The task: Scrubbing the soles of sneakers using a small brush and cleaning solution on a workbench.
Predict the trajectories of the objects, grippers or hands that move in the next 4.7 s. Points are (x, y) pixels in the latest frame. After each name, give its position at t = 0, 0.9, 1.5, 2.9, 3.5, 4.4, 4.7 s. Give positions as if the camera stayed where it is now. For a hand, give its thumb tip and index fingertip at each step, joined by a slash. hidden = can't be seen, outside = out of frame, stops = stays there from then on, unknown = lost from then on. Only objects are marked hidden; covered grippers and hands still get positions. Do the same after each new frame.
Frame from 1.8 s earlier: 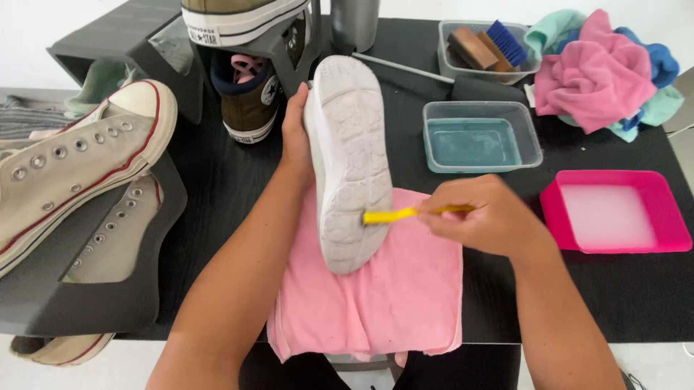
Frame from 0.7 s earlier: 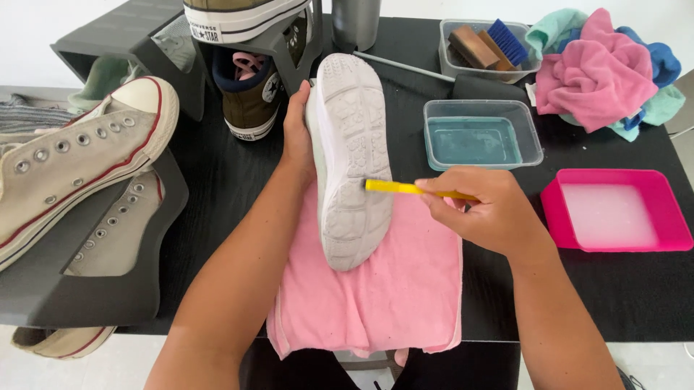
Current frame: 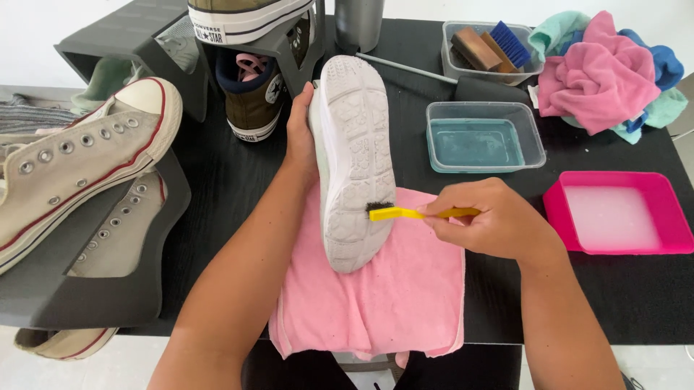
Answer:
small yellow brush: (421, 213) (425, 182) (421, 191) (407, 83) (414, 145) (412, 176) (417, 169)
left hand: (321, 78)/(347, 85) (320, 81)/(340, 77) (320, 79)/(349, 86) (306, 77)/(336, 80) (313, 80)/(342, 87) (302, 99)/(342, 106) (303, 99)/(343, 110)
right hand: (432, 219)/(422, 214) (433, 191)/(423, 178) (431, 200)/(422, 189) (418, 93)/(406, 82) (437, 150)/(422, 157) (428, 177)/(412, 186) (429, 172)/(418, 182)

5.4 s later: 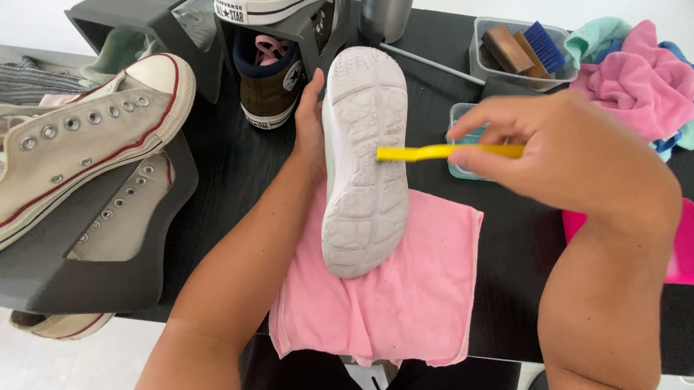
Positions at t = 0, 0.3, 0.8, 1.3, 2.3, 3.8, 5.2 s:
small yellow brush: (447, 152) (437, 185) (435, 180) (434, 174) (440, 196) (483, 128) (411, 149)
left hand: (322, 72)/(378, 82) (323, 72)/(381, 84) (321, 72)/(375, 79) (323, 61)/(383, 71) (321, 72)/(379, 84) (322, 68)/(383, 76) (337, 61)/(389, 74)
right hand: (462, 158)/(455, 144) (443, 194)/(442, 197) (442, 184)/(439, 194) (443, 177)/(437, 180) (450, 207)/(440, 202) (494, 137)/(481, 129) (418, 156)/(409, 148)

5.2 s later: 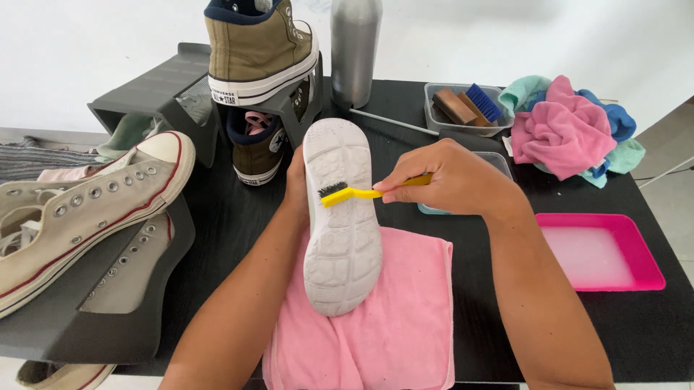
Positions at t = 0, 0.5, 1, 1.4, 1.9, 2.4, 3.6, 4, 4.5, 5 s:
small yellow brush: (375, 193) (431, 169) (421, 150) (388, 156) (411, 150) (406, 154) (424, 157) (417, 158) (397, 183) (402, 166)
left hand: (312, 128)/(356, 135) (315, 129)/(356, 137) (319, 125)/(357, 136) (330, 131)/(362, 143) (320, 132)/(356, 142) (315, 134)/(352, 145) (311, 143)/(350, 147) (297, 165)/(329, 167) (291, 169)/(324, 170) (288, 173)/(321, 173)
right hand: (381, 198)/(374, 192) (439, 175)/(430, 168) (434, 156)/(420, 145) (402, 162)/(388, 155) (423, 160)/(410, 152) (419, 165)/(407, 157) (437, 162)/(425, 160) (430, 162)/(418, 158) (416, 185)/(406, 190) (418, 163)/(418, 166)

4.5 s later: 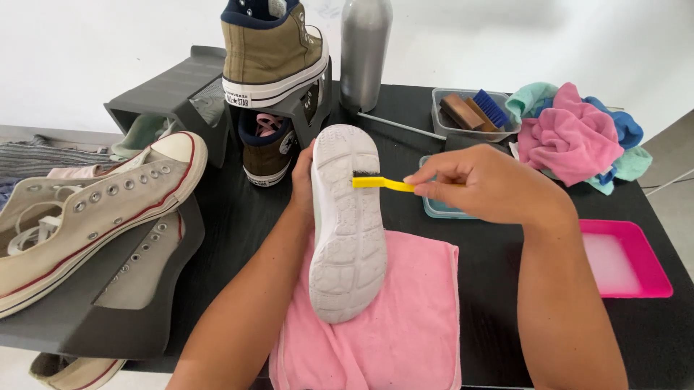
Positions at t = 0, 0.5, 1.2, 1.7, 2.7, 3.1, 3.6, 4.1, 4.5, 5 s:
small yellow brush: (404, 186) (410, 170) (464, 181) (463, 182) (457, 186) (463, 180) (475, 173) (465, 184) (461, 188) (419, 173)
left hand: (298, 171)/(330, 173) (294, 175)/(327, 176) (312, 182)/(345, 183) (306, 179)/(341, 180) (296, 175)/(332, 174) (278, 180)/(315, 176) (255, 130)/(309, 131) (288, 146)/(345, 145) (304, 144)/(344, 143) (335, 142)/(353, 152)
right hand: (423, 189)/(413, 194) (426, 167)/(426, 170) (473, 189)/(473, 182) (473, 190)/(473, 183) (471, 198)/(467, 193) (484, 199)/(473, 190) (493, 194)/(485, 186) (480, 199)/(473, 187) (478, 197)/(471, 186) (438, 192)/(429, 171)

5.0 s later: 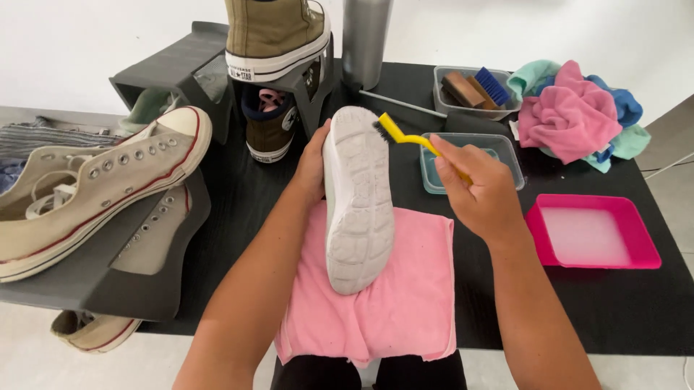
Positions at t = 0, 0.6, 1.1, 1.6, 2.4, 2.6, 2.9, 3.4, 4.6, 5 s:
small yellow brush: (423, 143) (412, 147) (410, 172) (421, 154) (439, 146) (428, 154) (426, 152) (426, 180) (419, 162) (410, 167)
left hand: (340, 113)/(357, 125) (339, 127)/(348, 138) (335, 133)/(343, 142) (341, 128)/(349, 139) (341, 130)/(348, 139) (340, 131)/(348, 139) (347, 127)/(356, 139) (341, 129)/(349, 140) (344, 130)/(350, 143) (347, 127)/(351, 142)
right hand: (441, 161)/(432, 141) (427, 164)/(420, 149) (422, 179)/(419, 170) (428, 163)/(426, 152) (448, 159)/(445, 150) (436, 160)/(434, 152) (439, 160)/(433, 152) (440, 188)/(433, 180) (432, 173)/(424, 160) (423, 178)/(415, 170)

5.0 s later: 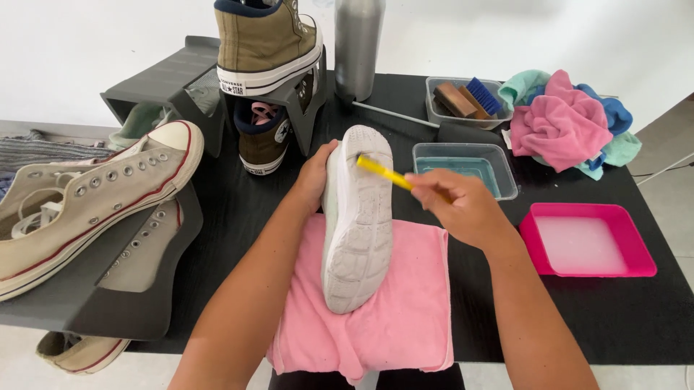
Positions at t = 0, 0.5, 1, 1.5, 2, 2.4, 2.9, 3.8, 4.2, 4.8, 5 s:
white sneaker: (358, 219) (357, 219) (357, 219) (357, 220) (356, 221) (355, 224) (354, 239) (347, 236) (350, 237) (348, 233) (346, 232)
small yellow brush: (402, 180) (400, 179) (417, 172) (420, 172) (427, 169) (410, 177) (435, 188) (423, 191) (411, 190) (440, 176) (423, 183)
left hand: (340, 140)/(345, 154) (341, 138)/(345, 154) (338, 140)/(343, 154) (338, 140)/(342, 154) (336, 141)/(341, 155) (339, 142)/(344, 156) (358, 155)/(364, 172) (348, 161)/(359, 175) (350, 159)/(360, 174) (353, 150)/(366, 158) (349, 145)/(366, 156)
right hand: (415, 191)/(407, 182) (413, 187)/(405, 176) (428, 178)/(420, 167) (433, 179)/(424, 168) (439, 175)/(435, 166) (424, 183)/(418, 171) (450, 194)/(445, 184) (436, 198)/(434, 187) (425, 198)/(420, 189) (454, 175)/(450, 168) (436, 179)/(427, 181)

